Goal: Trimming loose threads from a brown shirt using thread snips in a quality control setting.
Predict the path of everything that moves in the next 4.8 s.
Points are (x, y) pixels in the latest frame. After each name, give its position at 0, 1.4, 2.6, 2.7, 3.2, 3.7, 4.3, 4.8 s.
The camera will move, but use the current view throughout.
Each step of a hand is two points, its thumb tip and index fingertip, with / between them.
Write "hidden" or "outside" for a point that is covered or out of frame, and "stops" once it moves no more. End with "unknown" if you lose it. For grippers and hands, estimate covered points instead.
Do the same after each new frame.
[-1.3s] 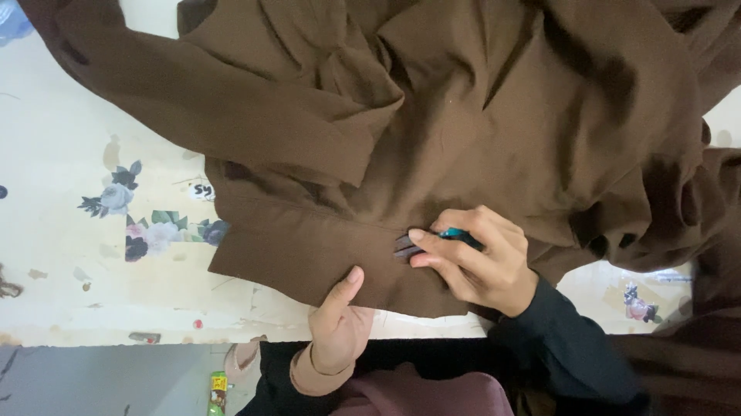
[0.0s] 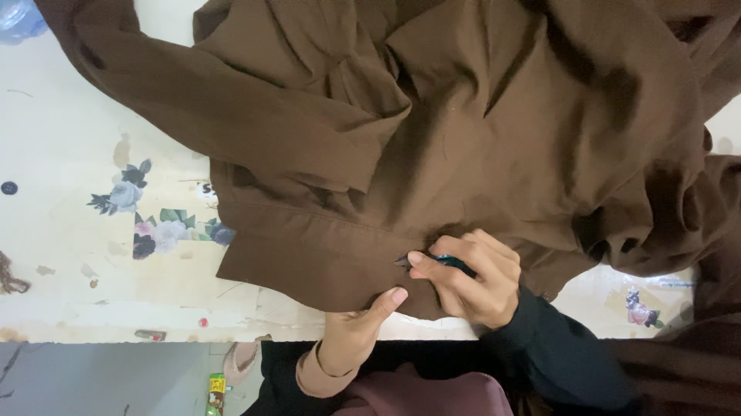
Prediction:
brown long-sleeved shirt: (480, 110) (470, 133) (478, 128) (482, 128) (471, 129) (476, 127) (491, 88) (491, 94)
black and teal thread snips: (433, 262) (507, 294) (504, 306) (492, 319) (497, 277) (493, 286) (573, 231) (446, 319)
left hand: (400, 288)/(384, 256) (378, 295)/(372, 262) (380, 291)/(384, 251) (383, 293)/(387, 252) (372, 299)/(369, 275) (380, 298)/(378, 263) (351, 266)/(329, 236) (365, 285)/(348, 253)
right hand: (416, 260)/(414, 258) (488, 315)/(502, 275) (470, 302)/(482, 277) (474, 286)/(459, 276) (481, 286)/(492, 267) (484, 285)/(486, 277) (578, 235)/(556, 208) (397, 301)/(398, 283)

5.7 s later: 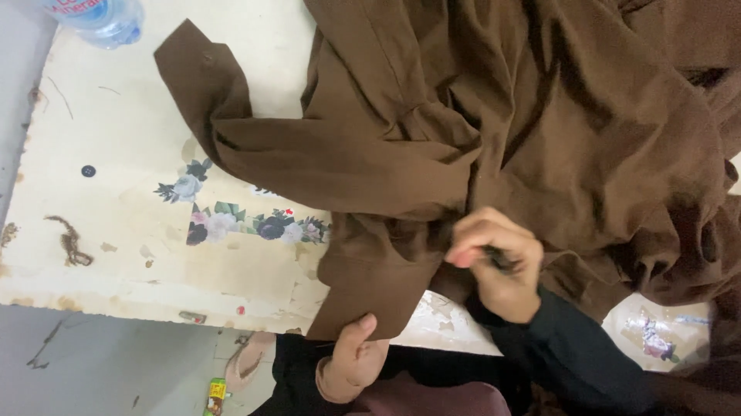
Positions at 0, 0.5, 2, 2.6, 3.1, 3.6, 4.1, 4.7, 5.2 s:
brown long-sleeved shirt: (521, 121) (524, 125) (679, 109) (634, 99) (645, 82) (643, 84) (663, 87) (654, 87) (655, 88)
black and teal thread snips: (498, 259) (447, 263) (685, 236) (589, 281) (559, 221) (556, 220) (611, 275) (565, 220) (570, 232)
left hand: (371, 321)/(367, 285) (364, 324)/(362, 284) (504, 214)/(470, 238) (475, 236)/(452, 254) (498, 233)/(462, 260) (501, 237)/(473, 260) (492, 226)/(488, 251) (483, 227)/(491, 222) (485, 226)/(489, 221)
right hand: (454, 260)/(449, 272) (432, 275)/(437, 247) (653, 200)/(625, 183) (554, 255)/(543, 260) (551, 231)/(550, 201) (553, 232)/(543, 220) (563, 261)/(561, 273) (552, 246)/(556, 207) (544, 237)/(554, 215)

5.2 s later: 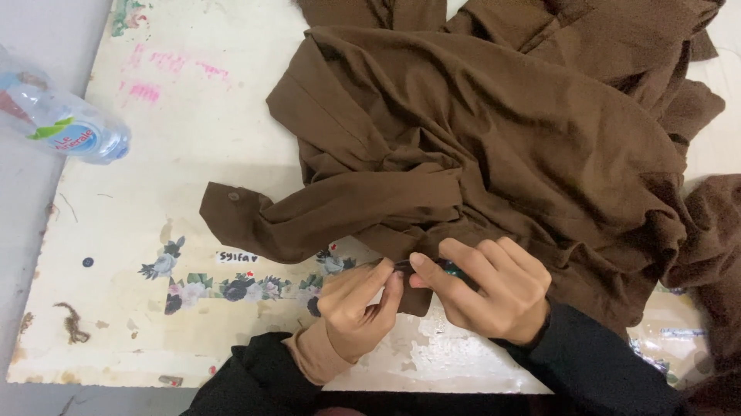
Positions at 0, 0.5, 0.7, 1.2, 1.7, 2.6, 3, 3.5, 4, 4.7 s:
brown long-sleeved shirt: (498, 133) (506, 138) (503, 144) (508, 149) (505, 144) (503, 139) (504, 140) (504, 138) (501, 142) (483, 148)
black and teal thread snips: (431, 267) (511, 295) (495, 299) (499, 319) (508, 285) (454, 279) (456, 278) (487, 332) (450, 361) (437, 325)
left hand: (392, 268)/(390, 263) (392, 255)/(379, 284) (387, 257)/(396, 272) (393, 266)/(386, 286) (401, 271)/(367, 283) (407, 278)/(380, 291) (408, 276)/(392, 290) (403, 261)/(399, 272) (427, 286)/(413, 269) (418, 276)/(383, 278)
right hand: (412, 274)/(413, 255) (456, 281)/(451, 292) (440, 275)/(440, 262) (444, 314)/(449, 302) (480, 303)/(476, 280) (447, 293)/(444, 276) (447, 288)/(447, 273) (440, 355)/(438, 315) (422, 317)/(413, 313) (417, 332)/(425, 314)

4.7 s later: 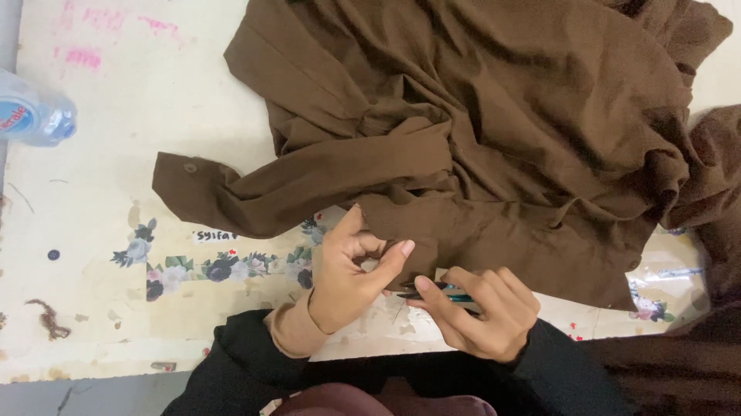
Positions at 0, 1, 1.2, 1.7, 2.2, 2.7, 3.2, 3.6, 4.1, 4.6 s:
brown long-sleeved shirt: (475, 92) (495, 101) (514, 108) (482, 102) (457, 91) (465, 91) (460, 90) (462, 91) (468, 92) (476, 93)
black and teal thread snips: (434, 292) (500, 268) (612, 262) (461, 196) (445, 260) (480, 225) (435, 225) (435, 229) (500, 203) (479, 231)
left hand: (410, 243)/(373, 248) (384, 220)/(383, 234) (403, 227)/(403, 244) (412, 226)/(406, 211) (418, 243)/(389, 254) (413, 244)/(419, 249) (404, 244)/(400, 265) (405, 245)/(391, 271) (400, 233)/(400, 230) (411, 249)/(380, 261)
right hand: (414, 301)/(420, 283) (483, 262)/(473, 234) (556, 261)/(548, 243) (471, 186)/(433, 164) (410, 247)/(402, 221) (436, 223)/(435, 232) (426, 245)/(422, 217) (419, 241)/(419, 223) (455, 203)/(456, 190) (439, 222)/(433, 226)

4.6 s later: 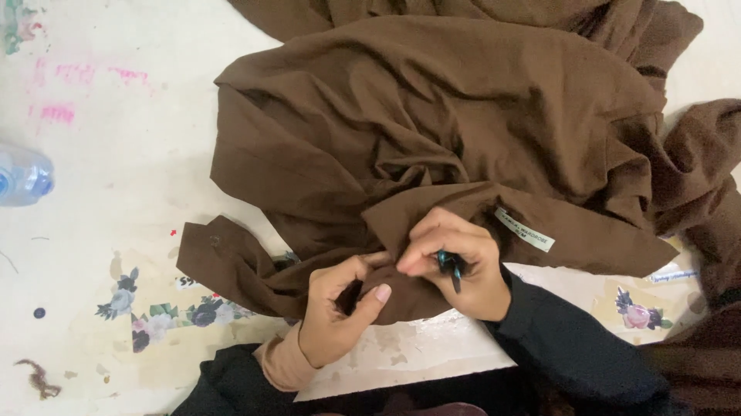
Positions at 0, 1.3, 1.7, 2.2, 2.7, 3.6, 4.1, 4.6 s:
brown long-sleeved shirt: (438, 125) (433, 124) (436, 126) (434, 135) (404, 141) (431, 136) (449, 130) (449, 133)
black and teal thread snips: (449, 266) (418, 249) (411, 258) (460, 226) (473, 230) (510, 210) (511, 237) (525, 225)
left hand: (387, 285)/(357, 300) (373, 282)/(340, 297) (378, 286)/(347, 300) (320, 271)/(287, 299) (362, 267)/(339, 252) (453, 263)/(441, 241) (463, 258)/(458, 251) (477, 257)/(467, 238)
right hand: (409, 259)/(404, 263) (410, 267)/(407, 243) (403, 269)/(402, 253) (451, 222)/(434, 207) (481, 233)/(455, 211) (482, 212)/(469, 203) (484, 256)/(475, 241) (493, 240)/(490, 241)

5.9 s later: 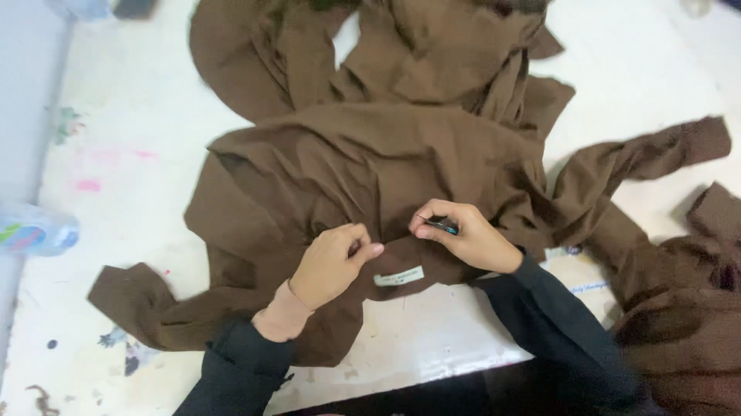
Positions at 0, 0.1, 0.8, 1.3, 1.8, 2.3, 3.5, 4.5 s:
brown long-sleeved shirt: (382, 173) (382, 166) (360, 147) (341, 149) (341, 150) (343, 148) (376, 146) (372, 143)
black and teal thread snips: (441, 226) (444, 227) (498, 271) (447, 260) (410, 232) (425, 237) (467, 192) (430, 238)
left hand: (383, 246)/(364, 256) (383, 220)/(367, 239) (351, 197)/(344, 173) (340, 190)/(334, 215) (348, 197)/(335, 224) (349, 194)/(351, 217) (382, 214)/(382, 219) (354, 204)/(335, 229)
right hand: (414, 232)/(409, 227) (414, 228)/(402, 217) (426, 247)/(422, 235) (424, 300)/(414, 249) (390, 254)/(386, 230) (408, 254)/(401, 239) (421, 180)/(407, 171) (410, 242)/(405, 224)

